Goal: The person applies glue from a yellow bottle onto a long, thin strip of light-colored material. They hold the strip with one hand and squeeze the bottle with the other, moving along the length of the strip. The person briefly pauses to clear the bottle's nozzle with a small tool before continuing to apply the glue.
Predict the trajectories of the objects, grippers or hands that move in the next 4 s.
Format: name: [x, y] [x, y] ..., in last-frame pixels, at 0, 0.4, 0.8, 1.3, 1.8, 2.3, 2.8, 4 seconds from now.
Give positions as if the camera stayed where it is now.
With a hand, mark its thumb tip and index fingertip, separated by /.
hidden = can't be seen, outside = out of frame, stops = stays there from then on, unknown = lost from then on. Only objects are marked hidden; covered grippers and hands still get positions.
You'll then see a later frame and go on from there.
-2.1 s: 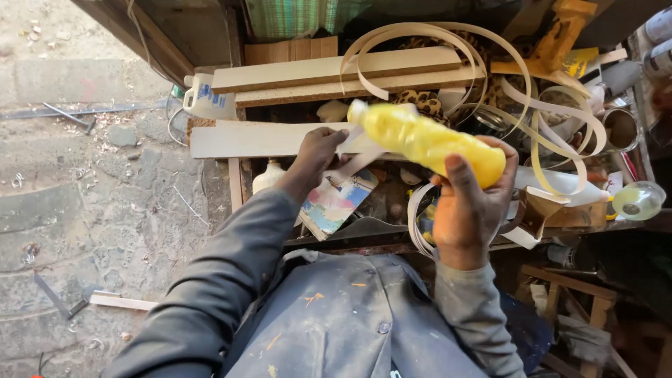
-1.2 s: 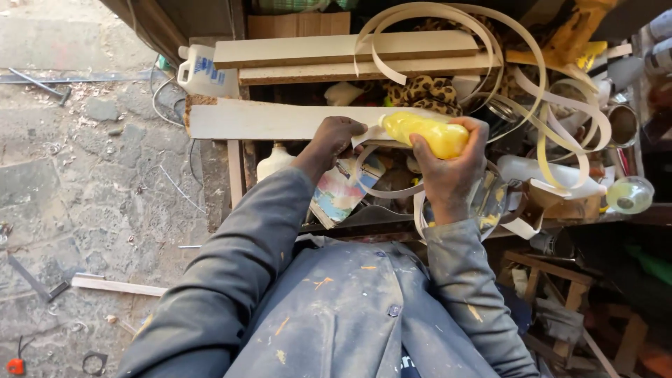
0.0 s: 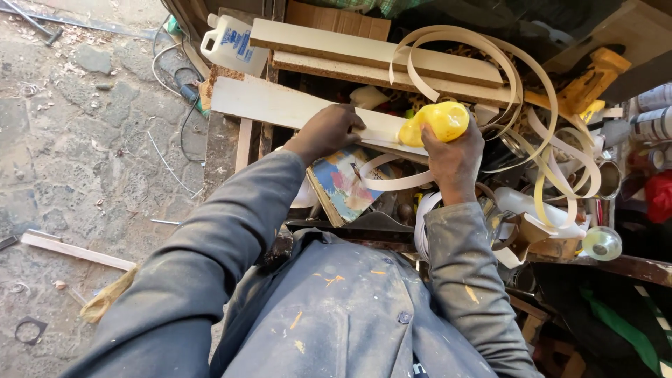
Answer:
yellow glue bottle: [435, 124] [435, 124] [475, 125] [463, 129] [478, 131] [459, 128] [467, 127] [381, 113]
light edge banding strip: [391, 183] [390, 181] [422, 190] [419, 181] [427, 175] [417, 147] [420, 139] [351, 126]
left hand: [359, 137]/[361, 129] [361, 139]/[363, 132] [359, 136]/[360, 129] [359, 136]/[359, 127] [333, 134]/[336, 123] [321, 132]/[325, 121] [303, 131]/[308, 120] [290, 124]/[296, 112]
right hand: [420, 123]/[446, 108] [421, 121]/[444, 108] [462, 119]/[490, 111] [452, 132]/[473, 116] [464, 130]/[486, 113] [451, 135]/[467, 111] [460, 135]/[475, 108] [381, 121]/[382, 103]

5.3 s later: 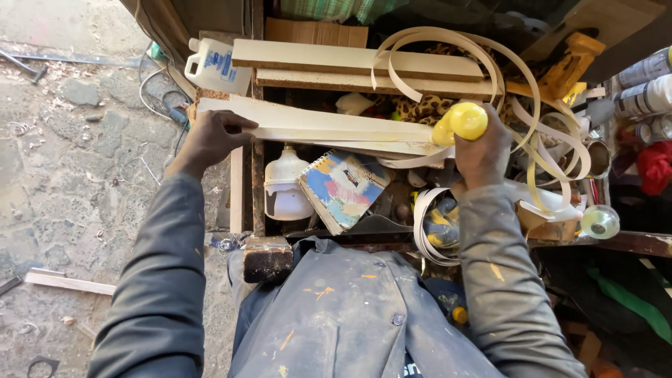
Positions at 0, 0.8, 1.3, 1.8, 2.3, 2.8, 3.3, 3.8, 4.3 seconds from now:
yellow glue bottle: [461, 124] [398, 116] [380, 115] [451, 111] [460, 114] [469, 120] [467, 123] [455, 123] [419, 121]
light edge banding strip: [383, 135] [344, 133] [333, 130] [334, 125] [333, 125] [311, 123] [288, 126] [264, 130] [261, 128]
left hand: [253, 142]/[255, 126] [220, 130]/[220, 117] [219, 127]/[221, 114] [189, 118]/[193, 102] [172, 115]/[174, 96] [158, 114]/[158, 95] [118, 111]/[117, 94] [80, 118]/[77, 99] [66, 114]/[65, 95]
right hand: [456, 124]/[465, 108] [392, 117]/[400, 113] [378, 126]/[379, 107] [443, 116]/[456, 96] [453, 122]/[466, 99] [460, 119]/[472, 107] [460, 119]/[469, 119] [450, 126]/[463, 113] [411, 121]/[415, 114]

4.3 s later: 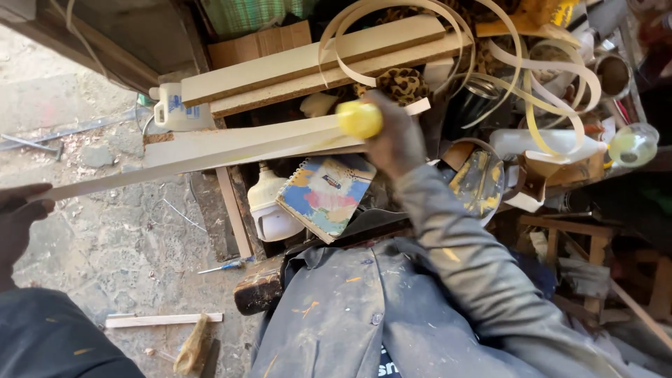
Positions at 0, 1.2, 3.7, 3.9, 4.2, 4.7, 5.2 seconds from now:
yellow glue bottle: [359, 119] [455, 94] [637, 237] [631, 228] [617, 214] [621, 197] [626, 207]
light edge banding strip: [236, 154] [239, 160] hidden hidden hidden outside [436, 29]
left hand: [53, 202]/[48, 185] [65, 208]/[60, 191] unknown
right hand: [353, 121]/[352, 114] [442, 87]/[459, 80] [647, 239]/[659, 236] [644, 226]/[649, 223] [626, 213]/[634, 210] [632, 194]/[643, 191] [640, 203]/[659, 198]

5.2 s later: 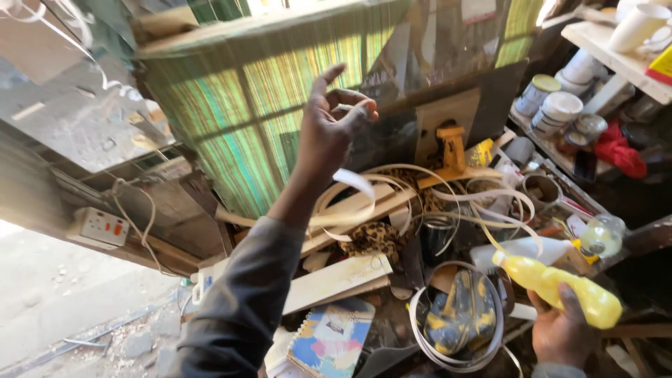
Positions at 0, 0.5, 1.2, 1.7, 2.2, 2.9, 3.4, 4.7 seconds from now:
yellow glue bottle: [559, 289] [579, 327] [597, 328] [605, 347] [613, 343] outside hidden [288, 280]
light edge banding strip: hidden hidden [454, 348] [451, 347] [478, 352] [568, 312] [431, 290] [311, 319]
left hand: [370, 106]/[344, 70] [311, 213]/[310, 201] [424, 302]/[414, 300] [428, 322]/[417, 309] [447, 330]/[439, 318] [486, 270]/[468, 245] [321, 268]/[313, 255] [284, 302]/[279, 294]
right hand: [562, 283]/[582, 276] [584, 323]/[601, 321] [609, 328]/[616, 324] [620, 348]/[616, 344] [627, 345]/[633, 340] outside unknown

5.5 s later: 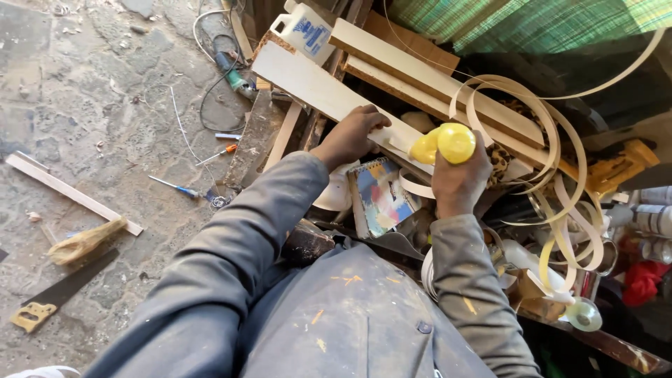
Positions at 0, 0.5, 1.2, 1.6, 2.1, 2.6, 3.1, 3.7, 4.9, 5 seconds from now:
yellow glue bottle: [444, 145] [446, 142] [457, 148] [505, 171] [493, 160] [448, 136] [431, 130] [451, 117] [515, 161] [509, 165]
light edge banding strip: [415, 187] [417, 186] [420, 179] [456, 195] [443, 192] [410, 160] [403, 155] [408, 143] [470, 170] [465, 170]
left hand: [381, 152]/[389, 127] [388, 157]/[394, 129] [401, 150]/[408, 137] [409, 152]/[413, 137] [371, 131]/[374, 118] [367, 130]/[369, 118] [370, 131]/[372, 119] [373, 132]/[374, 121] [380, 125]/[381, 113] [378, 124]/[379, 112]
right hand: [438, 145]/[452, 131] [438, 142]/[454, 127] [450, 149]/[468, 140] [500, 170]/[521, 161] [483, 155]/[505, 147] [444, 138]/[455, 127] [431, 137]/[436, 123] [460, 114]/[474, 115] [506, 160]/[525, 150] [502, 165]/[519, 157]

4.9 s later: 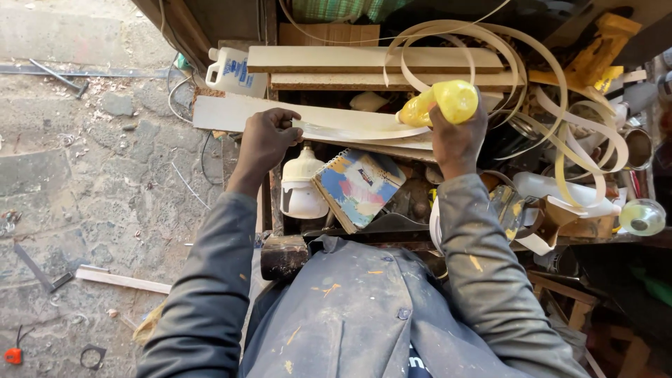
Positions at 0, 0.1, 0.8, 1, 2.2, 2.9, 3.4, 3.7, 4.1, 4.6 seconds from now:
yellow glue bottle: [441, 105] [435, 112] [421, 111] [397, 113] [428, 108] [422, 106] [409, 106] [416, 108] [410, 101] [393, 98]
light edge banding strip: [404, 132] [399, 135] [399, 133] [452, 104] [387, 126] [374, 130] [364, 134] [368, 133] [361, 136] [362, 133]
left hand: [300, 130]/[298, 118] [299, 130]/[296, 119] [295, 138]/[292, 126] [295, 138]/[293, 126] [245, 138]/[243, 124] [242, 143]/[239, 130] [240, 148]/[237, 135] stops
right hand: [432, 108]/[446, 91] [428, 115]/[440, 100] [414, 111]/[425, 93] [395, 113]/[405, 96] [418, 109]/[429, 96] [412, 111]/[427, 97] [395, 110]/[389, 96] [384, 107]/[401, 105] [389, 110]/[410, 98] [379, 112]/[390, 92]

